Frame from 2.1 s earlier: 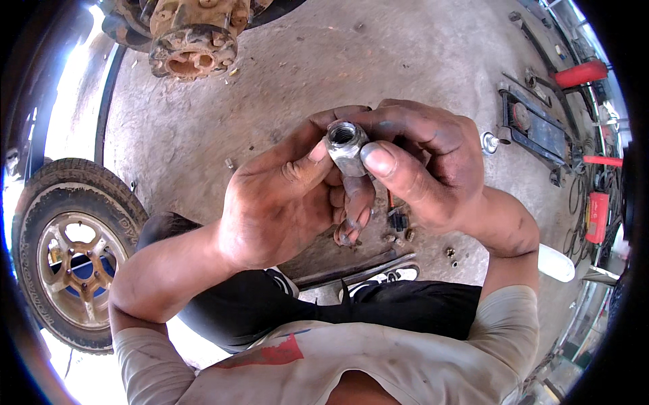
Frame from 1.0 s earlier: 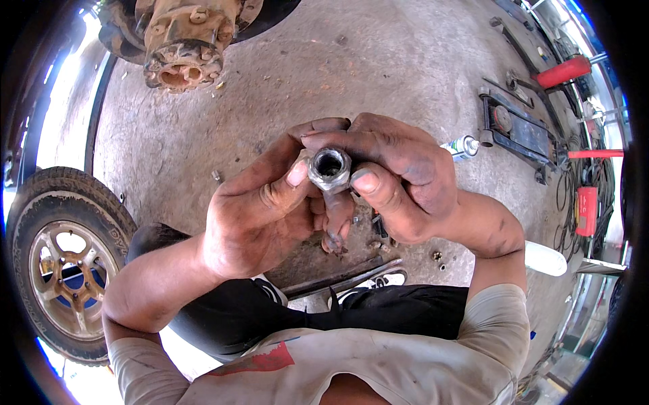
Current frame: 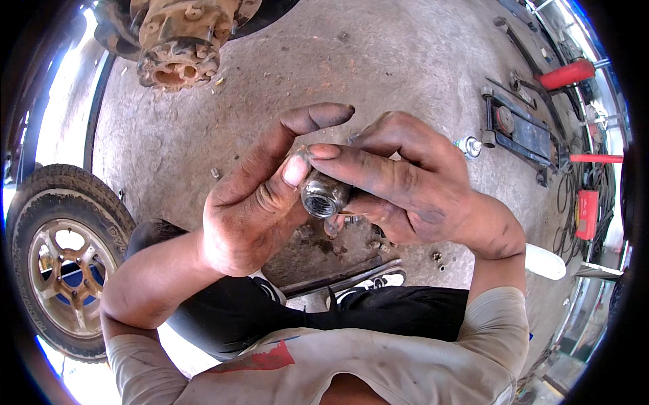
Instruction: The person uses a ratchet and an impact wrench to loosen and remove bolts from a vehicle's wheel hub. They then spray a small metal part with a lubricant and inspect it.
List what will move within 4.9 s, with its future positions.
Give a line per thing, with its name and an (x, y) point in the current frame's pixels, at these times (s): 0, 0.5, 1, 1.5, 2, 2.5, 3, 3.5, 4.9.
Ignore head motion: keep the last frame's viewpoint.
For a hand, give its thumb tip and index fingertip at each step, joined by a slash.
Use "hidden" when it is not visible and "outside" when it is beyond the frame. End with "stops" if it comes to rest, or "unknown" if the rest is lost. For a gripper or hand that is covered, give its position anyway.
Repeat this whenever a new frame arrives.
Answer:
metal lug nut: (326, 193) (317, 193) (318, 193) (318, 194) (302, 168) (290, 133) (291, 153) (324, 128) (294, 111)
aerosol lubricant spray can: (469, 147) (469, 147) (469, 147) (469, 147) (469, 147) (469, 147) (469, 147) (541, 170) (334, 144)
left hand: (290, 155)/(329, 110) (281, 155)/(318, 104) (285, 162)/(319, 101) (285, 169)/(315, 99) (264, 151)/(303, 105) (282, 155)/(278, 128) (289, 142)/(289, 124) (301, 133)/(313, 109) (292, 124)/(284, 106)
right hand: (334, 217)/(306, 158) (335, 212)/(300, 166) (338, 210)/(301, 175) (340, 202)/(304, 183) (336, 180)/(294, 142) (400, 96)/(410, 81) (475, 133)/(488, 122) (449, 128)/(474, 117) (329, 157)/(330, 99)

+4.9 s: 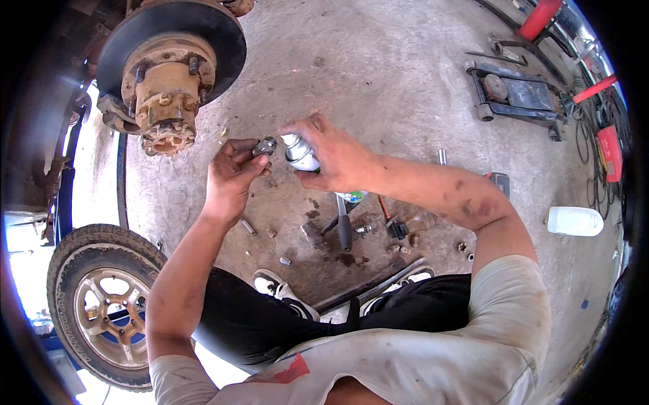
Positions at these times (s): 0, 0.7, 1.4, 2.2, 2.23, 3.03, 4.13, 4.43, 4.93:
metal lug nut: (265, 147) (268, 149) (267, 147) (267, 146) (267, 146) (253, 161) (253, 173) (259, 167) (256, 154)
aerosol lubricant spray can: (314, 164) (313, 163) (310, 158) (311, 158) (311, 158) (342, 147) (327, 145) (322, 143) (301, 147)
left hand: (264, 158)/(257, 145) (269, 160)/(260, 147) (269, 158)/(260, 144) (269, 158)/(260, 144) (269, 159)/(260, 144) (256, 164)/(250, 159) (236, 183)/(247, 149) (243, 180)/(250, 147) (244, 171)/(246, 140)
right hand: (303, 176)/(285, 129) (306, 176)/(285, 134) (304, 172)/(285, 129) (309, 172)/(286, 132) (310, 172)/(286, 132) (325, 151)/(312, 109) (325, 155)/(308, 113) (323, 154)/(305, 113) (314, 161)/(295, 119)

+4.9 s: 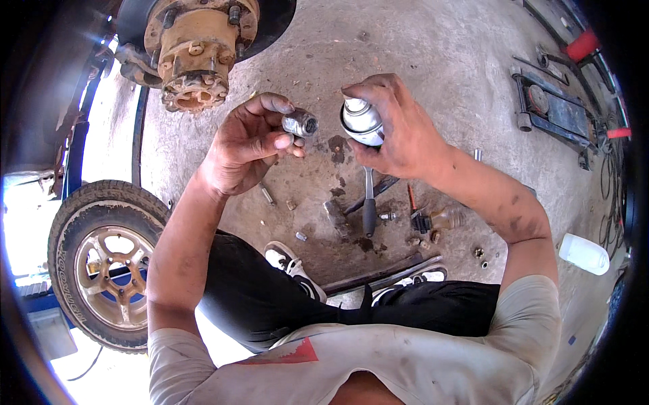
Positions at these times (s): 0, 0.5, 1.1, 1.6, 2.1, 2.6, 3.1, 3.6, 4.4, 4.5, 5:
metal lug nut: (300, 124) (305, 110) (309, 113) (296, 111) (297, 138) (327, 164) (301, 150) (294, 134) (287, 138) (287, 138) (284, 144)
aerosol lubricant spray can: (365, 126) (360, 124) (361, 123) (374, 116) (406, 117) (435, 104) (454, 104) (458, 112) stops
left hand: (284, 141)/(289, 106) (289, 123)/(297, 101) (298, 120)/(301, 107) (293, 120)/(289, 106) (298, 149)/(295, 131) (316, 174)/(316, 157) (284, 172)/(289, 131) (272, 152)/(298, 117) (260, 140)/(308, 118) (258, 139)/(311, 119) (265, 128)/(318, 124)
right hand: (360, 140)/(350, 90) (352, 145)/(335, 94) (350, 143)/(334, 95) (364, 130)/(353, 79) (390, 115)/(387, 70) (417, 87)/(431, 53) (445, 94)/(463, 74) (450, 107)/(467, 89) stops

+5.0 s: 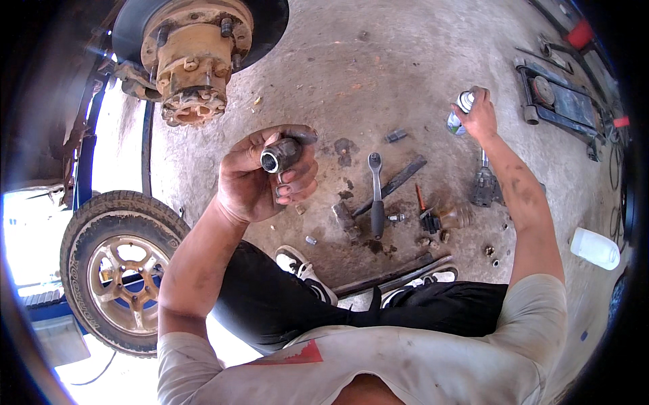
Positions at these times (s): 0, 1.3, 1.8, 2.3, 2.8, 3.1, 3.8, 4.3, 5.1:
metal lug nut: (280, 156) (285, 138) (366, 102) (369, 88) (363, 130) (407, 141) (455, 157) hidden hidden
aerosol lubricant spray can: (460, 112) (461, 115) (475, 116) (467, 120) stops
left hand: (260, 141)/(313, 134) (254, 137)/(314, 116) (298, 120)/(320, 114) (320, 112)/(335, 112) (320, 127)/(341, 124) (350, 206)/(354, 181) (330, 248)/(332, 213) (342, 244)/(339, 210) (418, 243)/(416, 237)
right hand: (456, 106)/(473, 89) (458, 108)/(474, 90) (472, 109)/(491, 92) (496, 84)/(493, 68) (336, 157)/(329, 124) (412, 90)/(413, 84) (454, 167)/(455, 156) (463, 160)/(464, 136) (402, 242)/(404, 231)

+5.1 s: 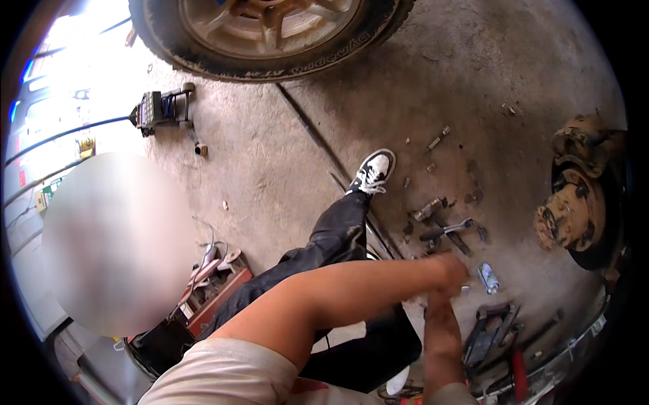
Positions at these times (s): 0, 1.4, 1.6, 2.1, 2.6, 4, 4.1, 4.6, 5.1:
metal lug nut: hidden (467, 301) (467, 301) (453, 300) (439, 299) (345, 353) (344, 352) (340, 352) (335, 352)
left hand: (443, 292)/(443, 285) (210, 299)/(212, 289) (246, 325)/(250, 319) (328, 356)/(326, 351) (350, 363)/(350, 354) (344, 364)/(350, 346) (343, 364)/(349, 346) (333, 365)/(331, 337) (327, 365)/(323, 340)
right hand: (424, 258)/(429, 255) (358, 372)/(364, 373) (383, 345)/(384, 353) (467, 268)/(460, 274) (431, 293)/(439, 296) (335, 351)/(354, 352) (333, 352)/(353, 351) (328, 358)/(348, 351) (322, 359)/(344, 350)

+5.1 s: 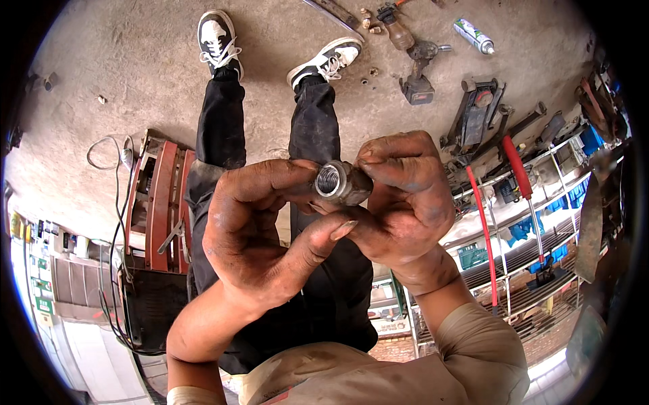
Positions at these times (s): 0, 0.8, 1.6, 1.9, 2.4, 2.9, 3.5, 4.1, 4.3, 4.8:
metal lug nut: (342, 183) (348, 183) (344, 175) (352, 167) (357, 182) (358, 195) (372, 194) (400, 191) (405, 191) (464, 245)
left hand: (341, 234)/(290, 167) (307, 207)/(303, 180) (308, 194)/(303, 182) (313, 190)/(304, 176) (324, 205)/(316, 162) (328, 216)/(331, 169) (317, 197)/(323, 189) (361, 209)/(351, 185) (372, 221)/(358, 192) (378, 252)/(403, 228)
right hand: (317, 216)/(363, 166) (330, 219)/(357, 152) (337, 204)/(350, 149) (339, 210)/(348, 144) (350, 219)/(351, 168) (363, 220)/(350, 182) (362, 224)/(366, 170) (377, 214)/(403, 169) (382, 213)/(410, 171) (409, 248)/(419, 216)

